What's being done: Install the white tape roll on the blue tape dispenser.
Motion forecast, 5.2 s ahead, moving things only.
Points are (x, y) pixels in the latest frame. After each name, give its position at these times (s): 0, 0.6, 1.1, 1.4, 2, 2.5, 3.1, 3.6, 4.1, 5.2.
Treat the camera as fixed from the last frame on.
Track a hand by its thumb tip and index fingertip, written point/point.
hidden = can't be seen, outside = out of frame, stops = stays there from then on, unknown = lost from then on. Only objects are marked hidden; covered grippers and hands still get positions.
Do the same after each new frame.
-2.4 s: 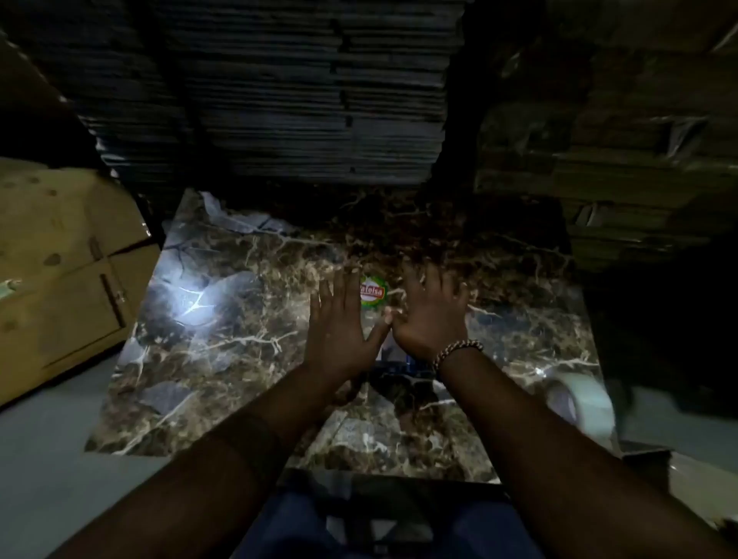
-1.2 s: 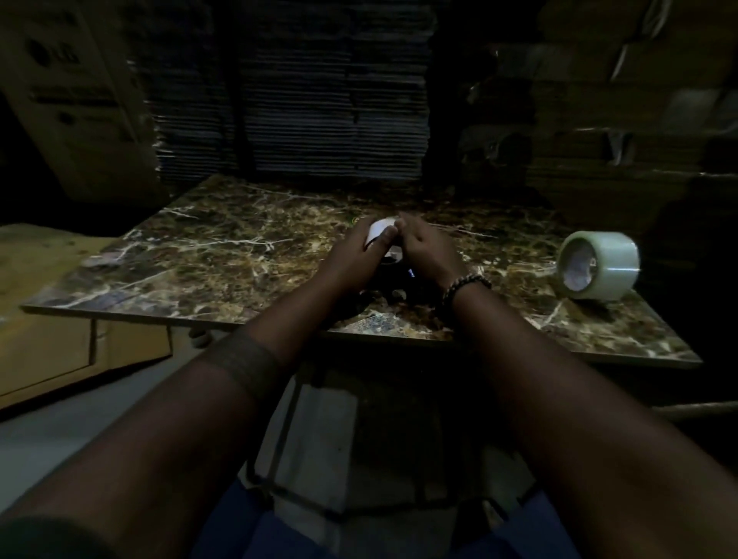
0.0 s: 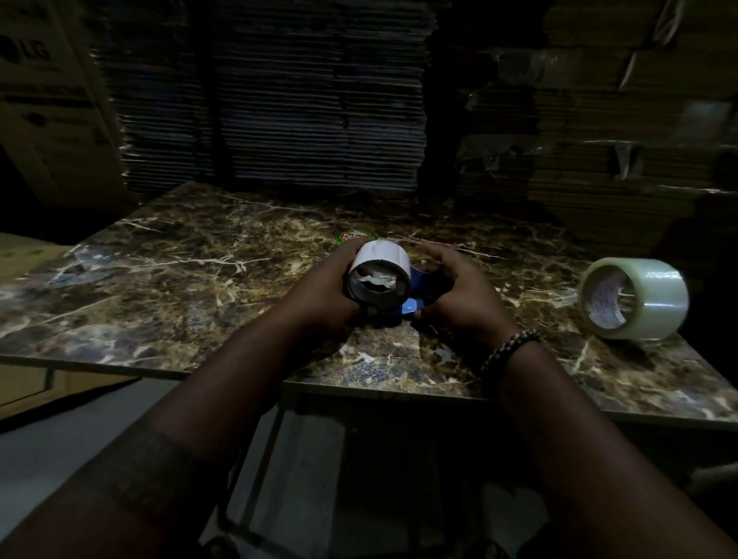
blue tape dispenser: (404, 300) (404, 301) (406, 299) (406, 298) (376, 294) (394, 297) (392, 292) (391, 291) (395, 297) (400, 300)
white tape roll: (379, 274) (385, 273) (388, 272) (386, 272) (377, 260) (378, 258) (409, 247) (410, 249) (406, 249) (403, 247)
left hand: (378, 309)/(381, 241) (392, 317)/(375, 244) (381, 322)/(372, 244) (382, 321)/(372, 246) (369, 302)/(359, 240) (363, 302)/(351, 234) (367, 306)/(348, 244) (371, 307)/(352, 247) (357, 283)/(363, 268) (380, 293)/(384, 240)
right hand: (418, 320)/(421, 247) (413, 306)/(429, 256) (420, 295)/(445, 262) (423, 296)/(443, 269) (374, 274)/(385, 227) (361, 259)/(353, 233) (426, 270)/(423, 234) (449, 302)/(440, 245) (434, 287)/(439, 274) (396, 280)/(409, 207)

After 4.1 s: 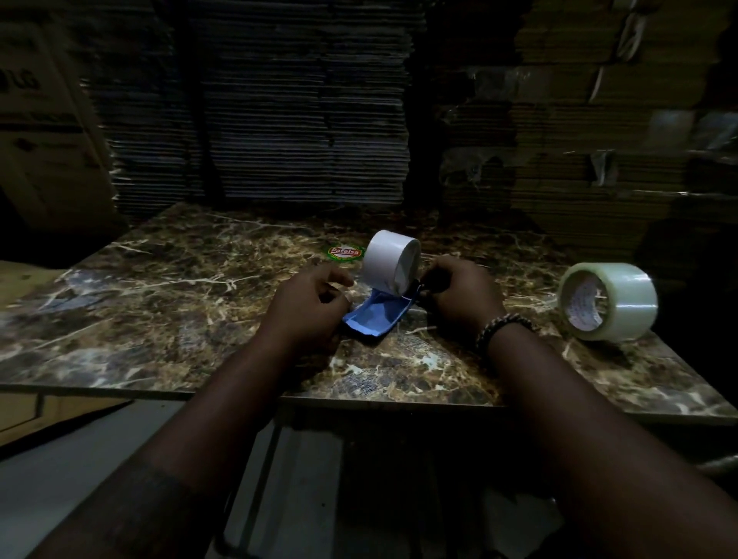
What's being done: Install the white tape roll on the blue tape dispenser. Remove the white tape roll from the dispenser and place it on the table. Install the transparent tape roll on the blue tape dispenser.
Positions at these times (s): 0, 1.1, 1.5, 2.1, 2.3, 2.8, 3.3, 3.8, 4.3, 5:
blue tape dispenser: (382, 309) (383, 311) (391, 313) (391, 308) (391, 306) (396, 303) (439, 283) stops
white tape roll: (391, 262) (387, 260) (391, 262) (411, 261) (417, 262) (430, 260) (464, 245) (485, 248) (473, 257) (487, 261)
left hand: (345, 297)/(350, 282) (367, 305)/(369, 255) (368, 308)/(379, 277) (372, 313)/(382, 280) (371, 311)/(381, 280) (375, 309)/(374, 277) (450, 269)/(458, 221) (475, 280)/(462, 265) (474, 292)/(453, 270) (582, 288)/(555, 272)
right hand: (420, 297)/(425, 285) (381, 292)/(392, 222) (387, 294)/(391, 230) (408, 291)/(411, 230) (413, 292)/(416, 230) (425, 289)/(430, 228) (447, 273)/(471, 222) (470, 262)/(502, 230) (467, 269)/(493, 237) (689, 223)/(686, 215)

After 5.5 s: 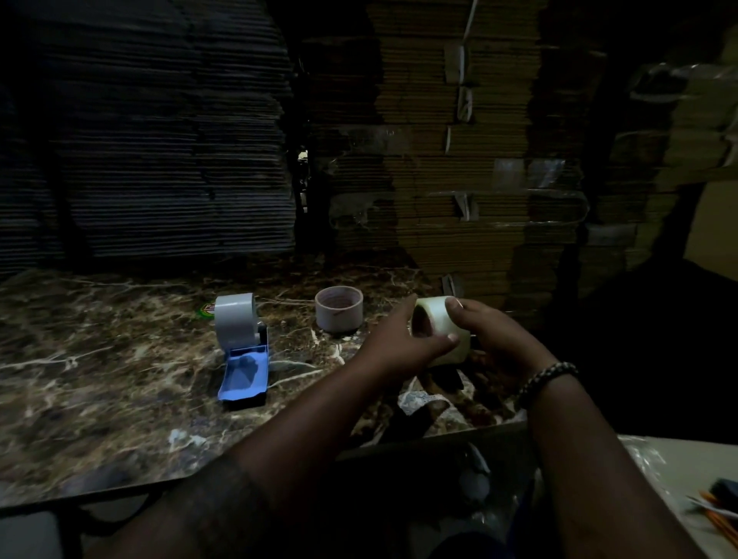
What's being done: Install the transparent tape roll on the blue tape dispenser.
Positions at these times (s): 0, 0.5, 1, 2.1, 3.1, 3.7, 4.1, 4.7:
blue tape dispenser: (242, 354) (242, 354) (242, 354) (222, 361) (210, 369) (216, 373) (215, 377) (207, 387)
transparent tape roll: (441, 328) (422, 322) (313, 303) (277, 313) (260, 317) (257, 317) (251, 318) (235, 319)
left hand: (448, 340)/(425, 304) (424, 340)/(399, 286) (316, 323)/(285, 247) (230, 345)/(218, 292) (231, 347)/(212, 293) (228, 347)/(215, 291) (227, 343)/(221, 295) (234, 344)/(234, 305)
right hand: (448, 301)/(435, 308) (423, 311)/(415, 293) (312, 306)/(319, 271) (271, 312)/(276, 280) (256, 355)/(263, 272) (255, 362)/(260, 283) (244, 367)/(255, 287) (232, 375)/(247, 290)

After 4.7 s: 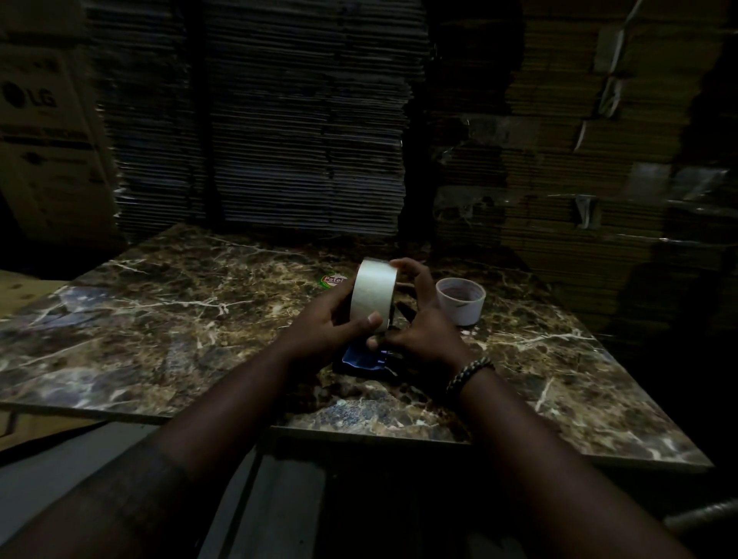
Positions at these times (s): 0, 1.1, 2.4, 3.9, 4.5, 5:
blue tape dispenser: (366, 354) (359, 343) (351, 345) (368, 351) stops
transparent tape roll: (374, 295) (371, 299) (360, 300) (347, 310) stops
left hand: (375, 318)/(375, 281) (334, 305)/(352, 273) (347, 323)/(337, 291) (334, 328)/(332, 295) stops
right hand: (369, 347)/(390, 269) (380, 337)/(390, 293) (369, 307)/(403, 251) (381, 254)/(383, 264) (378, 293)/(384, 267) (404, 319)/(412, 291)

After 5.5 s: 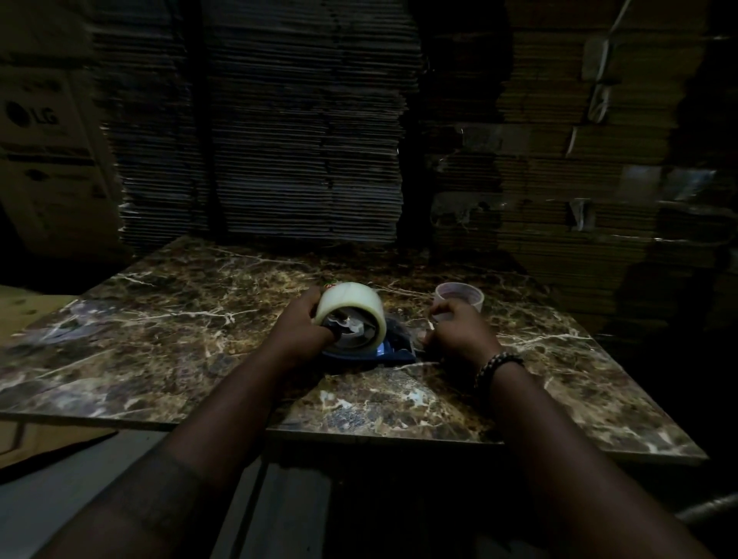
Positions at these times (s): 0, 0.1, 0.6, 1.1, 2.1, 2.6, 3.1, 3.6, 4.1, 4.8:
right hand: (423, 336)/(425, 312) (422, 337)/(426, 311) (427, 334)/(430, 311) (413, 341)/(423, 313) (413, 346)/(413, 346) (418, 354)/(411, 353) (415, 361)/(413, 357) (414, 354)/(409, 351) (442, 355)/(413, 345) (419, 348)/(408, 348)

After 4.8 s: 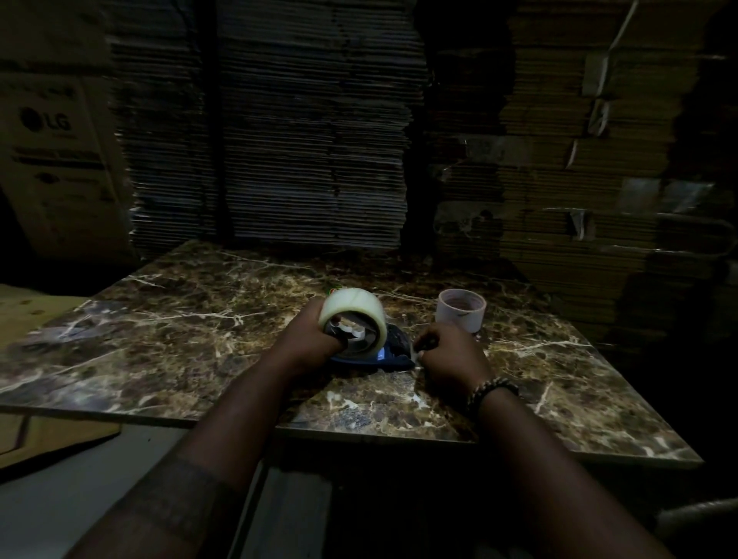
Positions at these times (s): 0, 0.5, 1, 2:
left hand: (341, 343)/(335, 305) (343, 342)/(337, 304) (342, 339)/(335, 309) (350, 301)/(340, 270)
right hand: (423, 352)/(412, 352) (413, 354)/(415, 351) (426, 353)/(417, 336) (380, 357)/(393, 302)

